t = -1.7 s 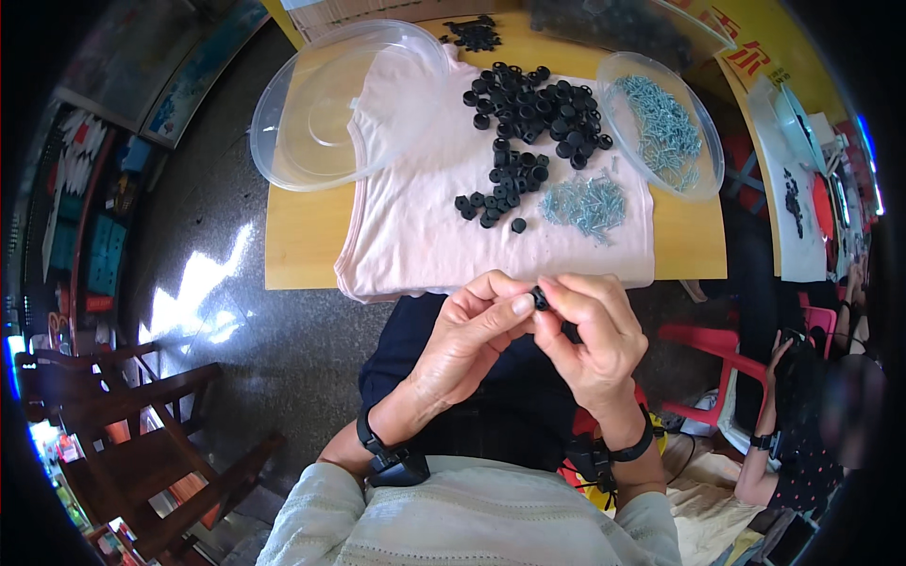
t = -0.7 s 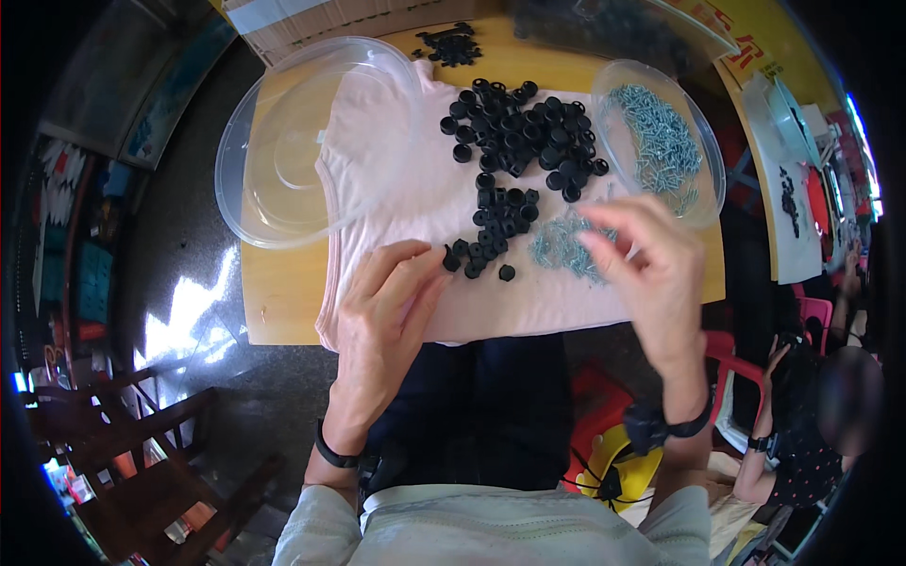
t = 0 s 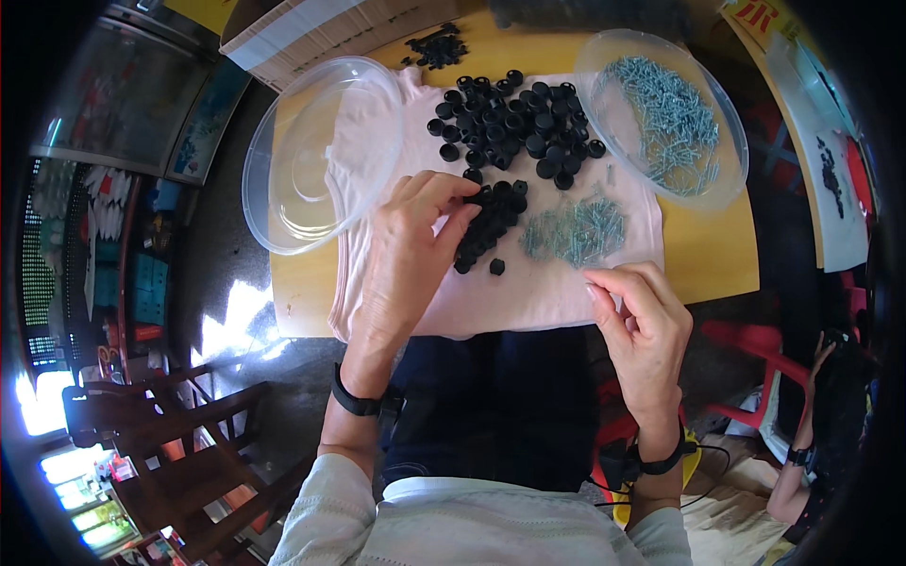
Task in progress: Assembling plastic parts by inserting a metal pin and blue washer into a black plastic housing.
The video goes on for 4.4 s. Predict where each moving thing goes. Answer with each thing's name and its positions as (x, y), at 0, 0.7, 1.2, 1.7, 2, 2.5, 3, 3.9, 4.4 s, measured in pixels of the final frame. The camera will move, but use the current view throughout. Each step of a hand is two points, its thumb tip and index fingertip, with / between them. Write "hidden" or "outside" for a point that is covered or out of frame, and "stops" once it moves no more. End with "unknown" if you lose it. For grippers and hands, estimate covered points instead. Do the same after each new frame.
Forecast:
round black plastic cap: hidden (428, 265) (445, 283) (455, 274) (447, 212) (439, 212) stops
black hexagonal plastic insert: hidden hidden (474, 279) (482, 271) (508, 278) (503, 298) (515, 348) (589, 284) (609, 269)
left hand: (471, 213)/(471, 188) (433, 278)/(427, 249) (451, 302)/(447, 267) (465, 294)/(455, 263) (454, 222)/(452, 200) (476, 308)/(476, 283) (499, 339)/(494, 305) (560, 270)/(551, 260) (584, 269)/(568, 249)
right hand: (597, 292)/(599, 279) (490, 285)/(490, 253) (488, 285)/(475, 262) (485, 291)/(485, 256) (508, 294)/(510, 258) (514, 311)/(513, 268) (526, 361)/(520, 329) (597, 298)/(594, 276) (617, 280)/(610, 261)

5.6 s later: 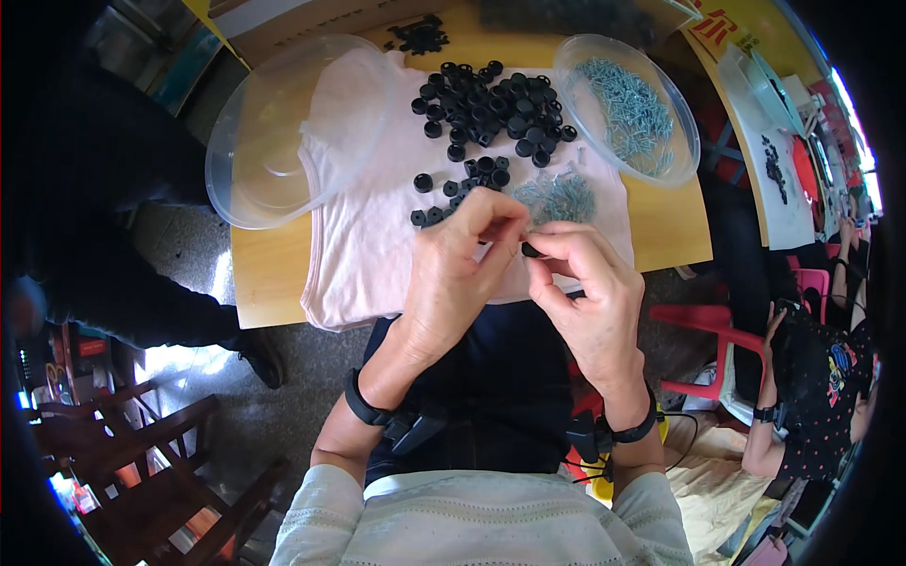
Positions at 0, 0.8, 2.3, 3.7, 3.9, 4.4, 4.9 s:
round black plastic cap: (422, 183) (422, 183) (422, 183) (422, 183) (422, 183) (422, 185) (481, 257)
black hexagonal plastic insert: (529, 249) (531, 267) (544, 271) (521, 285) (512, 274) (507, 275) (529, 288)
small metal screw pin: (525, 233) (525, 247) hidden (511, 286) (501, 277) (494, 277) (510, 290)
left hand: (518, 227)/(517, 216) (505, 223)/(503, 206) (513, 295)/(523, 281) (494, 297)/(497, 279) (485, 292)/(489, 267) (422, 200)/(410, 178) (476, 277)/(472, 245)
right hand: (537, 257)/(545, 240) (537, 276)/(545, 256) (560, 276)/(541, 261) (530, 300)/(525, 275) (520, 291)/(516, 265) (509, 291)/(511, 264) (527, 299)/(532, 267)

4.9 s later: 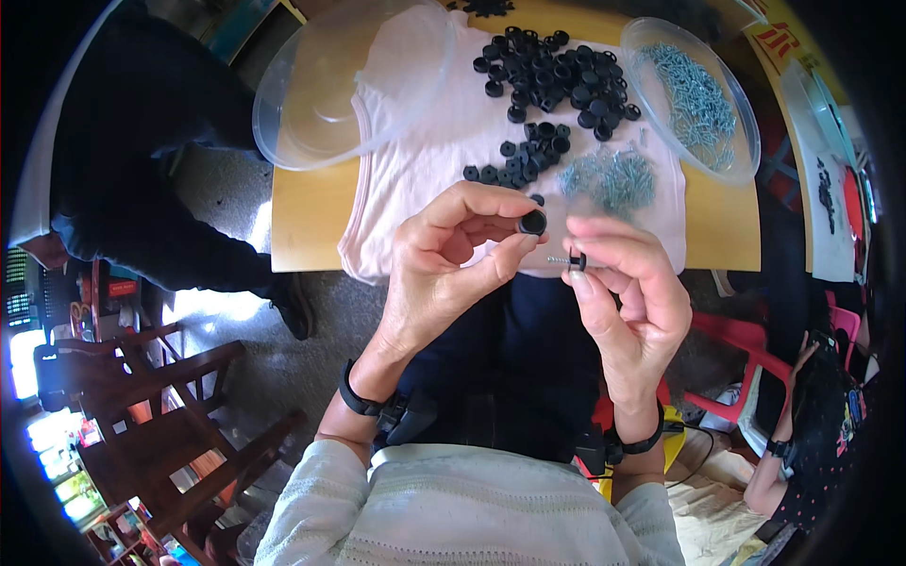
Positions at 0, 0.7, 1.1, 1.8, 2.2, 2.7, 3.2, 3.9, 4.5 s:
round black plastic cap: (532, 222) (519, 261) (517, 259) (536, 256) (536, 263) (541, 263) (552, 256) (547, 252) (568, 259)
black hexagonal plastic insert: (578, 262) (563, 264) (544, 265) (551, 259) (552, 263) (557, 260) (564, 254) hidden hidden
small metal screw pin: (558, 260) (545, 264) (529, 263) hidden hidden hidden hidden hidden hidden
left hand: (524, 243)/(524, 210) (503, 272)/(515, 234) (497, 270)/(511, 228) (522, 275)/(526, 235) (522, 279)/(525, 244) (526, 282)/(531, 249) (537, 275)/(538, 244) (538, 275)/(529, 255) (557, 279)/(551, 256)
right hand: (574, 273)/(584, 239) (569, 286)/(570, 247) (548, 286)/(560, 250) (554, 277)/(563, 248) (567, 279)/(563, 248) (565, 274)/(563, 247) (572, 275)/(577, 249) (561, 272)/(569, 234) (565, 277)/(582, 252)

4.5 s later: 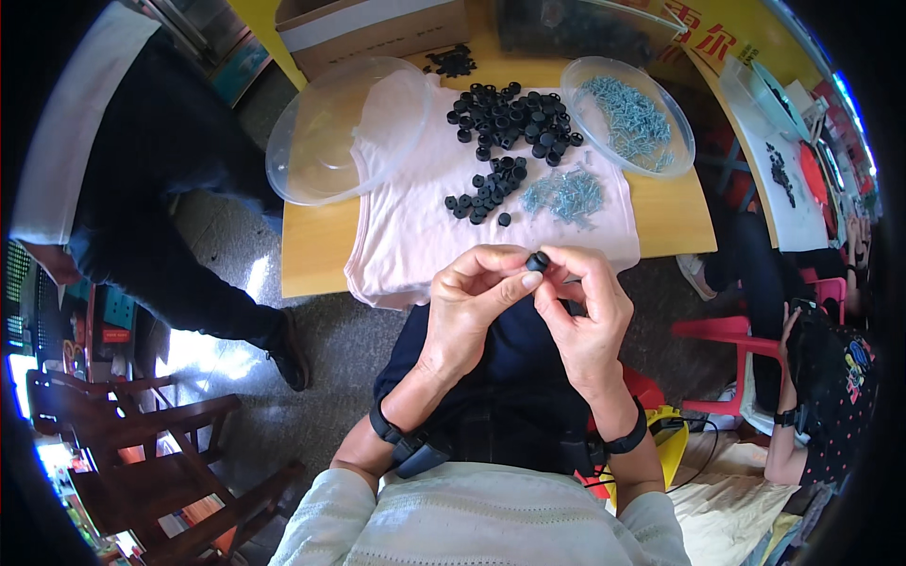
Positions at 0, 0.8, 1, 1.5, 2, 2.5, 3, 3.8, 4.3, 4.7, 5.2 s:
round black plastic cap: (537, 262) outside hidden hidden hidden hidden hidden hidden hidden hidden hidden
black hexagonal plastic insert: (504, 219) (504, 219) (504, 219) (504, 219) (504, 219) (541, 240) (560, 244) (571, 238) (549, 240) (526, 246) (523, 260)
small metal screw pin: hidden hidden hidden hidden hidden hidden hidden (536, 231) (528, 244) (521, 250) (522, 267)
left hand: (530, 281)/(523, 263) (462, 226)/(459, 226) (461, 229)/(455, 227) (460, 233)/(455, 228) (450, 224)/(449, 222) (491, 252)/(491, 239) (525, 234)/(518, 227) (526, 241)/(522, 235) (510, 255)/(509, 237) (508, 262)/(503, 244) (505, 278)/(509, 265)
right hand: (538, 281)/(547, 253) outside (570, 26)/(574, 13) (543, 198)/(539, 184) (523, 243)/(525, 226) (545, 257)/(545, 242) (559, 263)/(560, 246) (571, 253)/(561, 232) (567, 252)/(545, 237) (548, 254)/(526, 242) (537, 276)/(526, 258)

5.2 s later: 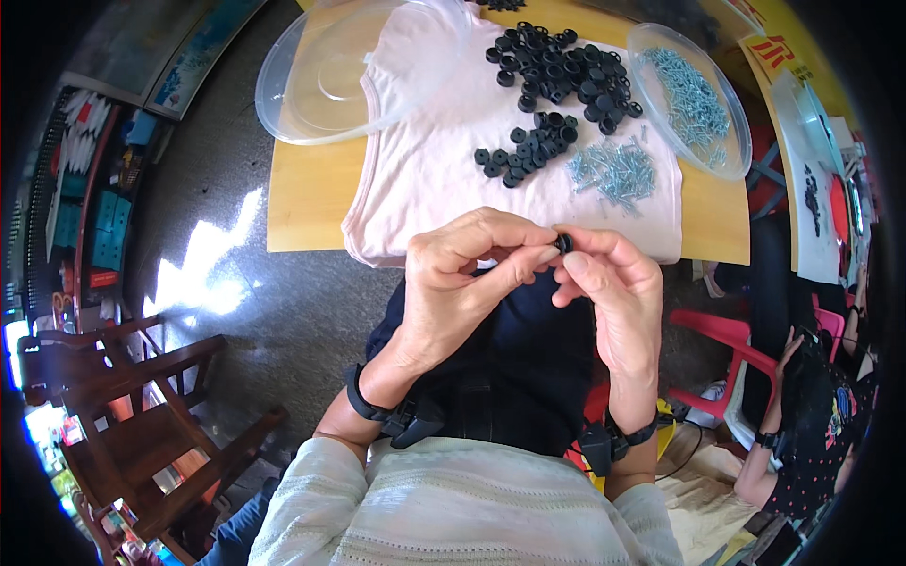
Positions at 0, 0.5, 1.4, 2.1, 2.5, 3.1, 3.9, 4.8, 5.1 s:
black hexagonal plastic insert: (563, 243) (576, 222) (604, 224) (577, 241) (552, 237) (556, 237) (571, 245) (588, 238) hidden
small metal screw pin: (555, 245) (555, 225) (577, 224) (552, 236) (530, 233) hidden hidden hidden hidden
round black plastic cap: hidden hidden (540, 177) (514, 223) (512, 229) (533, 233) (550, 240) (568, 239) (576, 245)
left hand: (534, 255)/(540, 241) (523, 155)/(526, 129) (531, 191)/(527, 162) (498, 233)/(506, 198) (494, 240)/(502, 205) (517, 249)/(518, 207) (536, 256)/(537, 219) (558, 262)/(555, 238) (565, 265)/(563, 244)
right hand: (571, 259)/(560, 234) (569, 243)/(574, 218) (594, 245)/(597, 216) (576, 254)/(586, 218) (550, 256)/(559, 221) (557, 252)/(564, 223) (575, 257)/(574, 225) (575, 259)/(593, 226) (581, 259)/(597, 240)

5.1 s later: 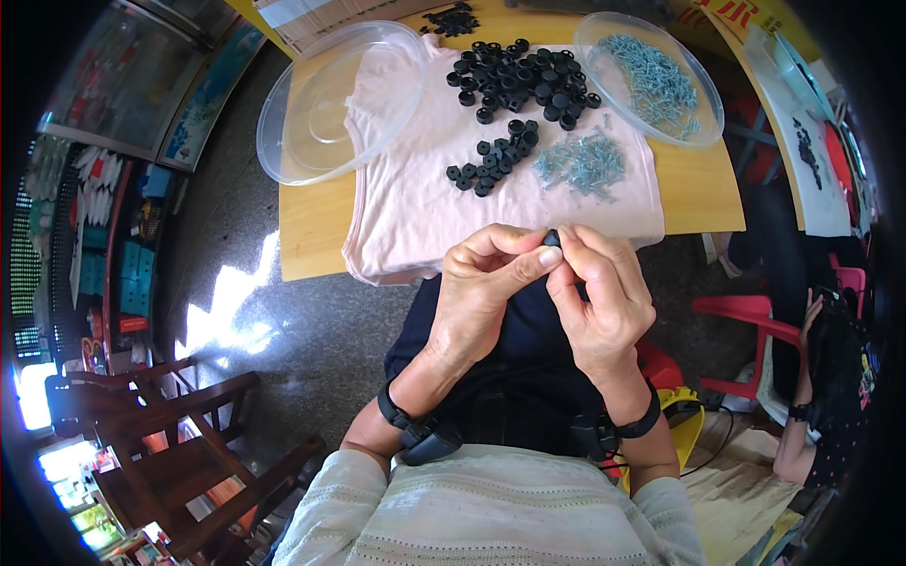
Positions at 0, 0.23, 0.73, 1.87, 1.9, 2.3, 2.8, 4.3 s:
round black plastic cap: (551, 239) (563, 221) outside hidden hidden hidden hidden hidden
black hexagonal plastic insert: hidden hidden hidden hidden hidden (495, 176) (552, 267) (547, 220)
left hand: (543, 260)/(538, 240) (550, 243)/(543, 217) (446, 207)/(444, 188) (472, 145)/(470, 132) (472, 150)/(472, 136) (477, 185)/(483, 165) (533, 272)/(542, 251) (514, 210)/(514, 199)
right hand: (560, 252)/(567, 230) (566, 241)/(576, 210) outside (565, 198)/(564, 184) (564, 200)/(563, 187) (535, 217)/(535, 205) (558, 274)/(547, 263) (558, 228)/(548, 207)

